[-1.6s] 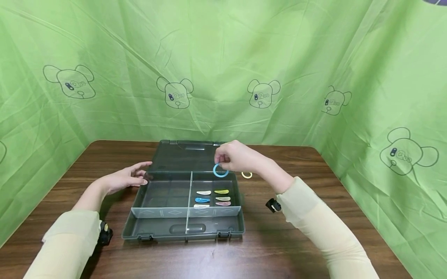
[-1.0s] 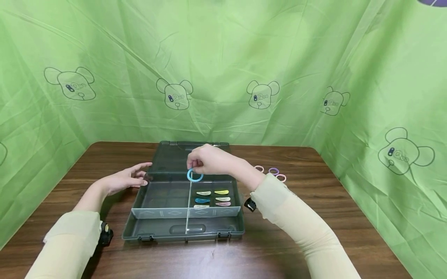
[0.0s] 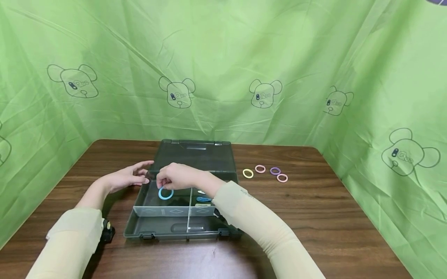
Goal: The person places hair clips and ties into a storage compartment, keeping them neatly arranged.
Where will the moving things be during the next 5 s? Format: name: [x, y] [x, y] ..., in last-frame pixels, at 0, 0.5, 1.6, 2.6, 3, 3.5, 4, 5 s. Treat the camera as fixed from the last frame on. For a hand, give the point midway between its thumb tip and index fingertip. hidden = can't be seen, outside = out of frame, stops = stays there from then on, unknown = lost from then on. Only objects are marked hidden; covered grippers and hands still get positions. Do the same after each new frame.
blue hair tie: [166, 193] [155, 203] [152, 209] stops
right hand: [159, 189] [150, 198] [151, 202] [177, 185] [193, 180] [213, 179] [236, 181] [275, 180]

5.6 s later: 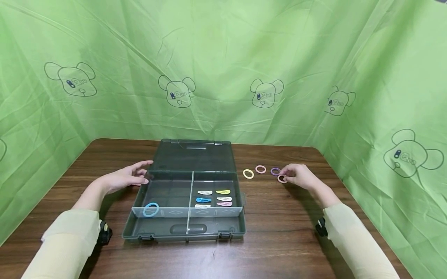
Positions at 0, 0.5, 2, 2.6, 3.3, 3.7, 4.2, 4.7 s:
light pink hair tie: [282, 178] [283, 180] [283, 181] [279, 177] [270, 172] [258, 172] [245, 177] [227, 183]
right hand: [283, 177] [283, 178] [283, 179] [278, 176] [268, 170] [257, 169] [244, 173] [224, 178]

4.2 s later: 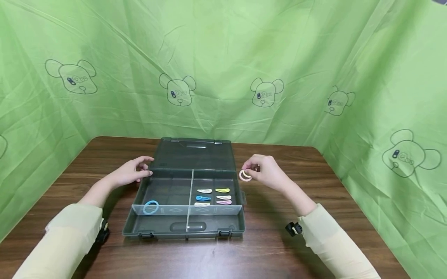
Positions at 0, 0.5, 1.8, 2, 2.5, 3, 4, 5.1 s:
light pink hair tie: [245, 175] [227, 180] [185, 191] [184, 193] [178, 194] [172, 195] [166, 207] [166, 207]
right hand: [244, 172] [224, 176] [181, 187] [179, 189] [172, 191] [165, 192] [160, 205] [165, 203]

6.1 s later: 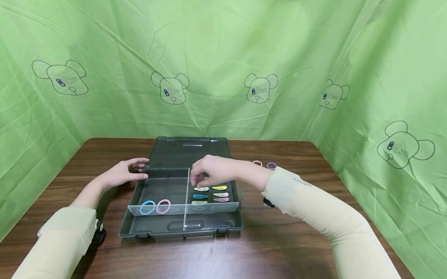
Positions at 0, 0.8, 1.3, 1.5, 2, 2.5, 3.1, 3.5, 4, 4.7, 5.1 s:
right hand: [194, 187] [231, 170] [251, 160] [258, 157] [269, 155] [273, 160] [271, 164] stops

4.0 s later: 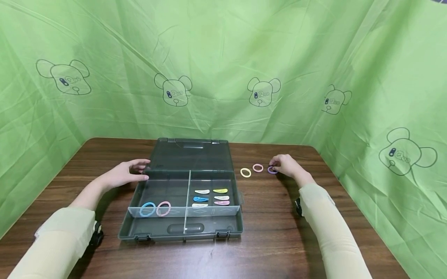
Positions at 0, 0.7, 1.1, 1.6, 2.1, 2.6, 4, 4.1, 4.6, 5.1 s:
purple hair tie: [272, 170] [272, 171] [272, 171] [271, 171] [268, 166] [263, 161] [221, 150] [217, 151] [200, 159] [182, 176]
right hand: [272, 168] [272, 168] [272, 169] [270, 168] [267, 165] [262, 159] [218, 145] [214, 146] [194, 154] [174, 172]

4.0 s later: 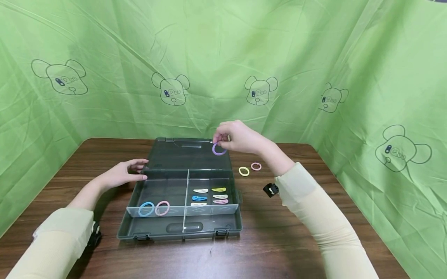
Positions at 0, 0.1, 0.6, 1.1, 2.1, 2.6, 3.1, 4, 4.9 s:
purple hair tie: [219, 149] [215, 150] [198, 158] [180, 175] [177, 199] [177, 206] stops
right hand: [216, 144] [212, 145] [192, 154] [172, 172] [170, 198] [171, 203] [171, 206] [175, 201] [207, 184]

